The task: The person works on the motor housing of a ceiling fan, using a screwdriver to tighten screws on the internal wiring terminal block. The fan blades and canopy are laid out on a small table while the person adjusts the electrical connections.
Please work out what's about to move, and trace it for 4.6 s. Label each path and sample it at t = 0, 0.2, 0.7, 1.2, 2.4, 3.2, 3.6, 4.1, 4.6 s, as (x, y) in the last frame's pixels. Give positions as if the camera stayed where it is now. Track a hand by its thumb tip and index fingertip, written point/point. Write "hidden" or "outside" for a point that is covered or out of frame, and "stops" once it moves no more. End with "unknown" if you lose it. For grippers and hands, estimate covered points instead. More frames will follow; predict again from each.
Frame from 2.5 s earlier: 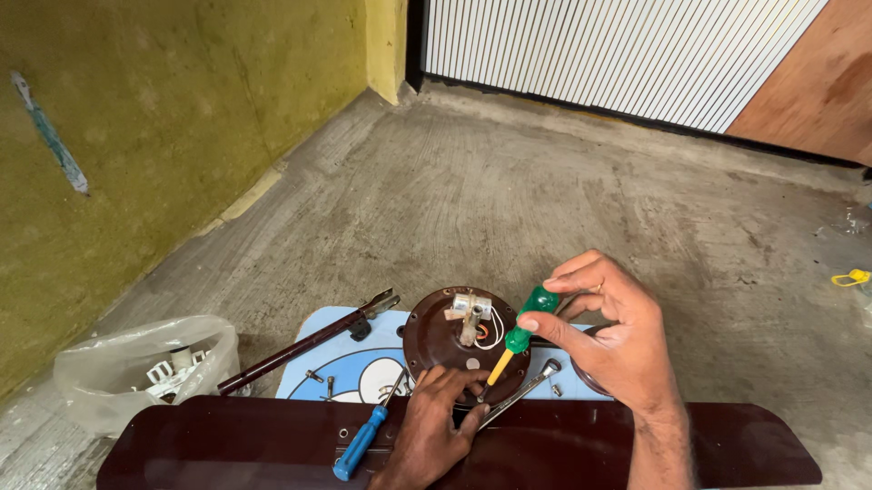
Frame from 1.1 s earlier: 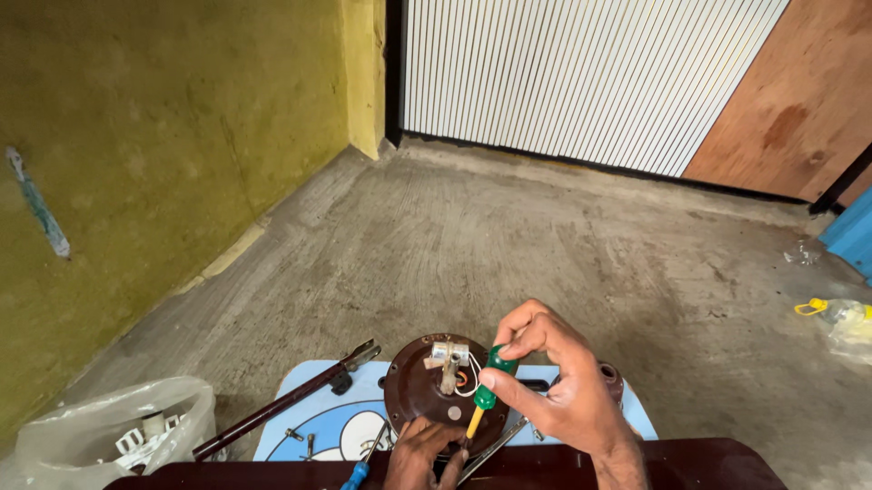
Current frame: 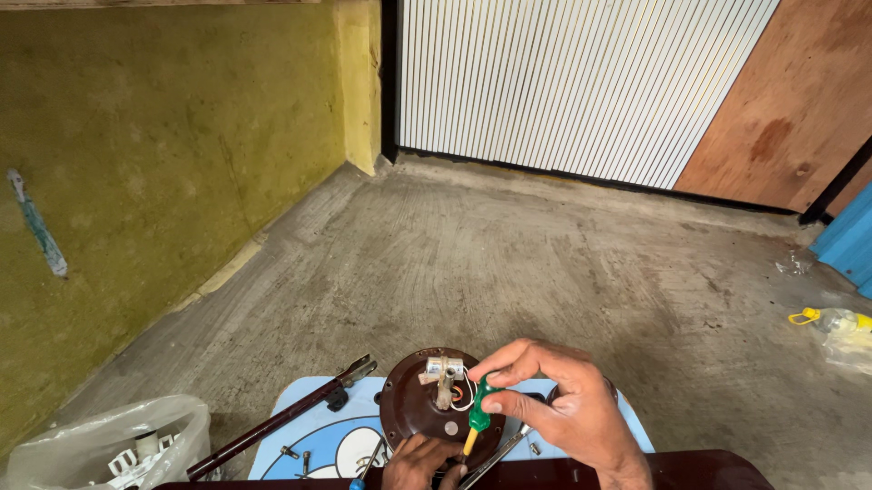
right hand: (489, 404)/(502, 390) (480, 409)/(508, 386) (488, 402)/(500, 386) (489, 405)/(509, 388) (462, 398)/(471, 375) (477, 395)/(487, 384) (462, 398)/(480, 379) (476, 378)/(487, 364) (489, 383)/(496, 355)

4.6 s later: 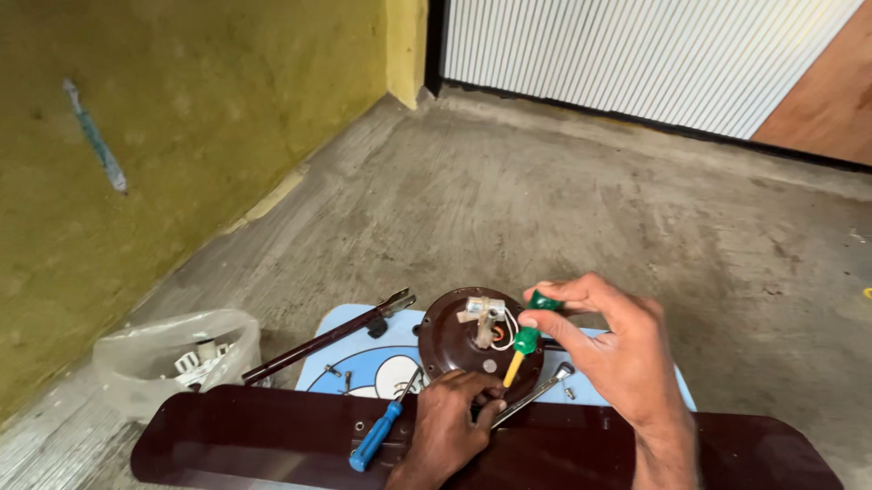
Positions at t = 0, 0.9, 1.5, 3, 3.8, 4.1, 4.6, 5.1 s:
green-handled screwdriver with yellow shaft: (525, 342) (537, 335) (544, 335) (602, 367) (501, 311) stops
left hand: (501, 406)/(498, 392) (330, 343)/(322, 339) (353, 383)/(334, 359) (384, 346)/(381, 335) (411, 349)/(411, 337) (413, 347)/(412, 339) (418, 350)/(431, 346) (437, 364)/(439, 354)
right hand: (532, 321)/(542, 293) (546, 307)/(543, 275) (556, 302)/(553, 271) (551, 282)/(545, 264) (478, 322)/(475, 297) stops

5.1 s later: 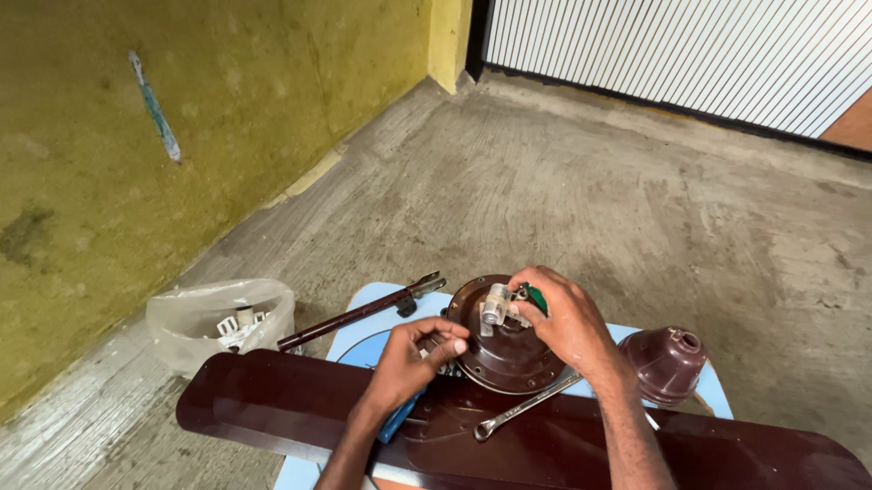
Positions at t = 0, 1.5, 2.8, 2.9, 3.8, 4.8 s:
left hand: (465, 345)/(468, 335) (481, 379)/(490, 368) (478, 373)/(484, 358) (479, 371)/(485, 356) (472, 369)/(481, 364) (483, 369)/(484, 354)

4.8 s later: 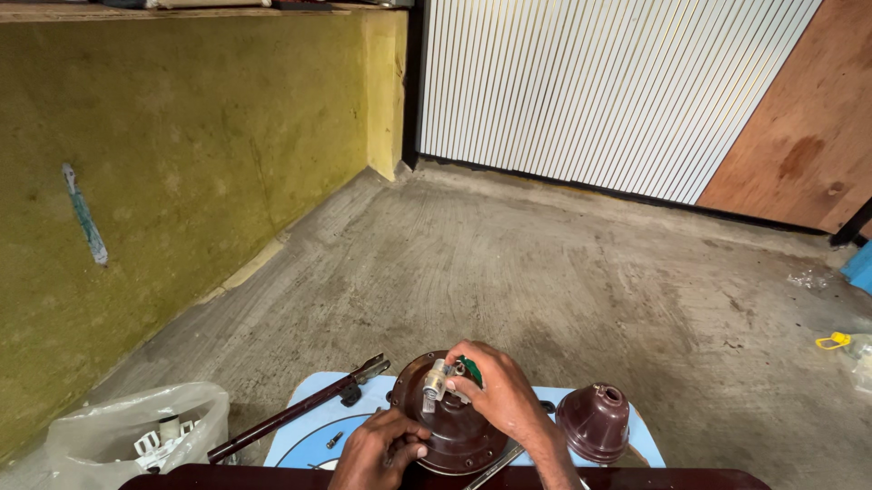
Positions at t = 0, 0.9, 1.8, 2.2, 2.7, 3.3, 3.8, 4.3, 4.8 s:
green-handled screwdriver with yellow shaft: (473, 370) (475, 372) (473, 372) (473, 371) (473, 371) (471, 370) (468, 371) (477, 367) (489, 439)
left hand: (426, 451)/(426, 434) (423, 453)/(420, 438) (429, 451)/(414, 451) (422, 451)/(417, 441) (424, 451)/(414, 446) (422, 447)/(408, 450) (421, 453)/(416, 444) (425, 465)/(429, 446) (410, 466)/(409, 427)
right hand: (445, 383)/(451, 364) (447, 384)/(452, 367) (446, 386)/(451, 367) (447, 382)/(452, 366) (446, 383)/(452, 367) (445, 384)/(452, 366) (443, 384)/(447, 364) (448, 378)/(457, 354) (423, 455)/(429, 421)

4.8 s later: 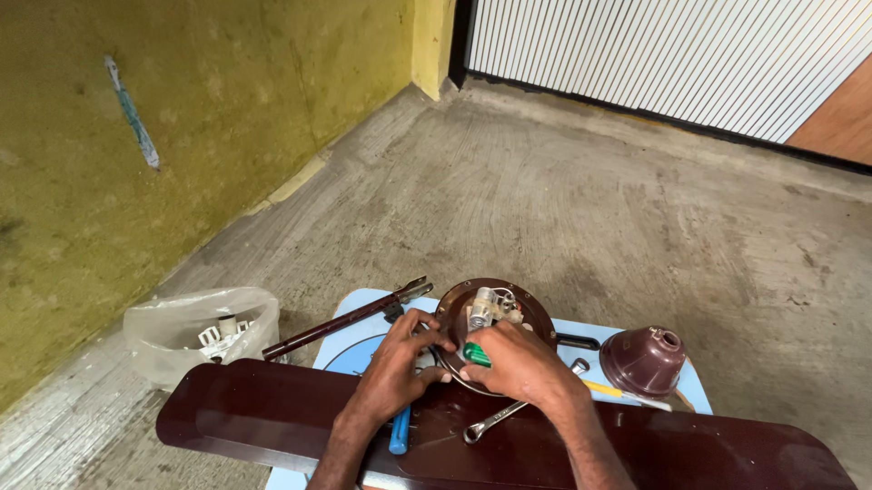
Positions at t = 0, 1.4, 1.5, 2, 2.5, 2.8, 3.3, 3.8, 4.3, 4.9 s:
green-handled screwdriver with yellow shaft: (531, 369) (543, 395) (540, 397) (538, 395) (542, 396) (545, 393) (528, 326) (528, 315) (518, 316) (491, 322)
left hand: (450, 385)/(452, 350) (454, 389)/(451, 353) (454, 388)/(451, 353) (454, 386)/(453, 351) (454, 386)/(451, 352) (454, 389)/(457, 364) (477, 399)/(474, 374) (477, 395)/(472, 375) (474, 394)/(470, 376) (464, 391)/(463, 380)
right hand: (464, 376)/(471, 346) (488, 392)/(488, 377) (497, 395)/(491, 378) (500, 398)/(484, 378) (483, 391)/(490, 377) (485, 381)/(490, 360) (582, 272)/(542, 287) (583, 256)/(548, 271) (546, 260)/(543, 259) (517, 280)/(506, 256)

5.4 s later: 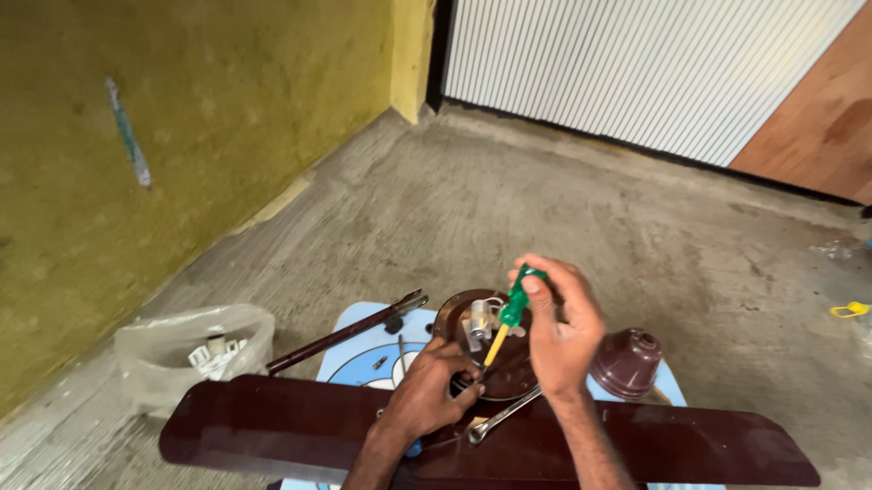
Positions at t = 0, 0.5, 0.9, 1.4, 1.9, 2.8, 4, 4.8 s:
green-handled screwdriver with yellow shaft: (511, 314) (515, 316) (514, 323) (505, 321) (501, 330) (503, 345) (506, 325) (505, 330)
right hand: (529, 279)/(531, 261) (543, 281)/(545, 260) (542, 285)/(542, 266) (517, 289)/(524, 277) (498, 301)/(515, 299) (519, 299)/(510, 330) (496, 293)/(504, 277) (502, 303)/(524, 297)

